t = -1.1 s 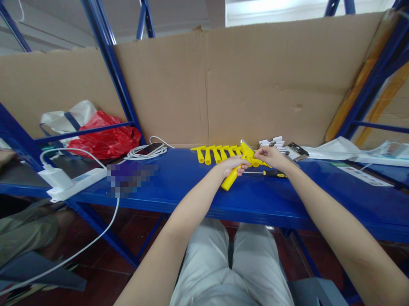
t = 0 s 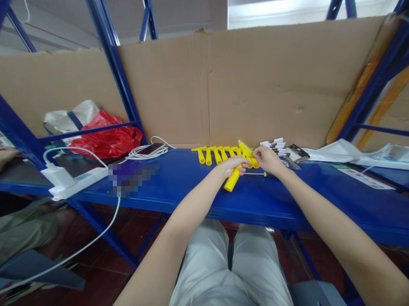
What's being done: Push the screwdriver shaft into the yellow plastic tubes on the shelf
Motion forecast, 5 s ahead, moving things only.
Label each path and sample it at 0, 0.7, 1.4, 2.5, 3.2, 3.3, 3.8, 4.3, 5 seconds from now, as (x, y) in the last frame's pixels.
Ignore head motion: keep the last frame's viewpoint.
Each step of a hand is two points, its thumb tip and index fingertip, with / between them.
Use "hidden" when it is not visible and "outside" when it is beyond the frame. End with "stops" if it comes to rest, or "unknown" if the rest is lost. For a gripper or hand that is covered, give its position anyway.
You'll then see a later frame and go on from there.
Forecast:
black and yellow screwdriver: (264, 174) (264, 174) (264, 174) (267, 174) (272, 152) (274, 148) (277, 146) (301, 144) (306, 143)
left hand: (250, 164)/(248, 159) (251, 163)/(248, 157) (252, 162)/(249, 158) (241, 160)/(237, 155) (240, 161)/(237, 156) (240, 161)/(237, 157) (242, 162)/(237, 157) stops
right hand: (254, 154)/(252, 157) (250, 153)/(255, 154) (252, 154)/(256, 149) (277, 178)/(277, 172) (276, 147)/(284, 147) (279, 139)/(289, 142) (281, 133)/(291, 140) (318, 133)/(323, 134) (325, 134)/(331, 135)

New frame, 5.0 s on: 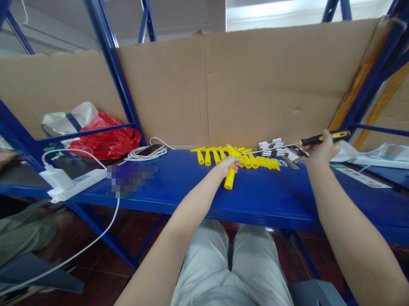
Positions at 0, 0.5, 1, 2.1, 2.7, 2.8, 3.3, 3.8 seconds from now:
black and yellow screwdriver: (303, 143) (303, 143) (303, 144) (294, 142) (295, 142) (295, 141) (294, 143) (291, 141)
right hand: (322, 134)/(328, 135) (321, 134)/(329, 136) (323, 136)/(329, 137) (317, 133)/(310, 136) (318, 125)/(318, 139) (322, 126)/(317, 137) (320, 131)/(318, 138) (320, 135)/(313, 136)

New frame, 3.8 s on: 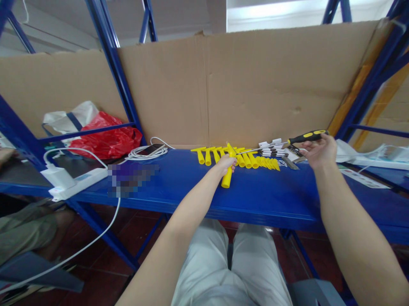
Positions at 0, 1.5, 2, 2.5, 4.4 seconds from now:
right hand: (320, 135)/(313, 136) (310, 132)/(306, 141) (309, 135)/(302, 139) (308, 128)/(308, 140) (309, 134)/(312, 140)

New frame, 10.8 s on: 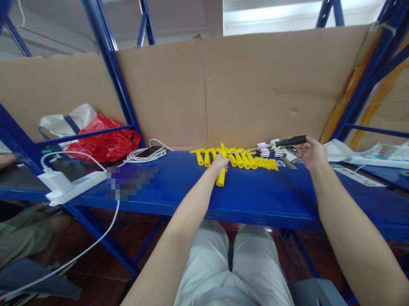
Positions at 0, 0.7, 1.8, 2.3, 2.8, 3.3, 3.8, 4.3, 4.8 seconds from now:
yellow T-shaped plastic handle: (222, 170) (222, 170) (223, 170) (223, 169) (223, 169) (224, 170) (237, 161) (242, 165) (242, 164)
black and yellow screwdriver: (279, 144) (278, 145) (280, 146) (274, 150) (268, 155) (253, 170) stops
left hand: (228, 161)/(230, 157) (228, 161)/(231, 158) (228, 161)/(231, 158) (229, 161)/(231, 157) (229, 161)/(231, 157) (230, 162)/(230, 157) (231, 166)/(238, 154) (235, 170)/(244, 162) (236, 169)/(244, 161)

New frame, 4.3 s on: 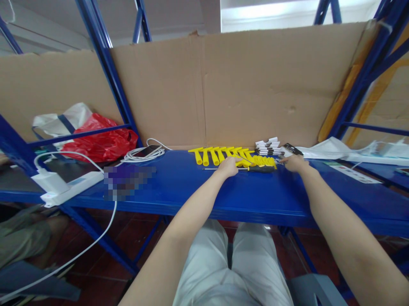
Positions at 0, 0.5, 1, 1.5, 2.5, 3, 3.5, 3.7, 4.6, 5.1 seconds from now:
yellow T-shaped plastic handle: (240, 163) (240, 163) (241, 162) (245, 156) (247, 156) (247, 156) (247, 157) (246, 157) (229, 164) (231, 165)
small metal blade: hidden hidden (279, 163) (264, 154) (256, 153) (255, 152) (254, 153) (253, 152) hidden hidden
left hand: (234, 169)/(243, 160) (234, 168)/(242, 160) (236, 166)/(243, 158) (241, 164)/(250, 156) (241, 163)/(250, 154) (240, 165)/(253, 156) (240, 166)/(254, 156) (240, 166)/(253, 157) (234, 161)/(235, 145) (236, 162)/(239, 147)

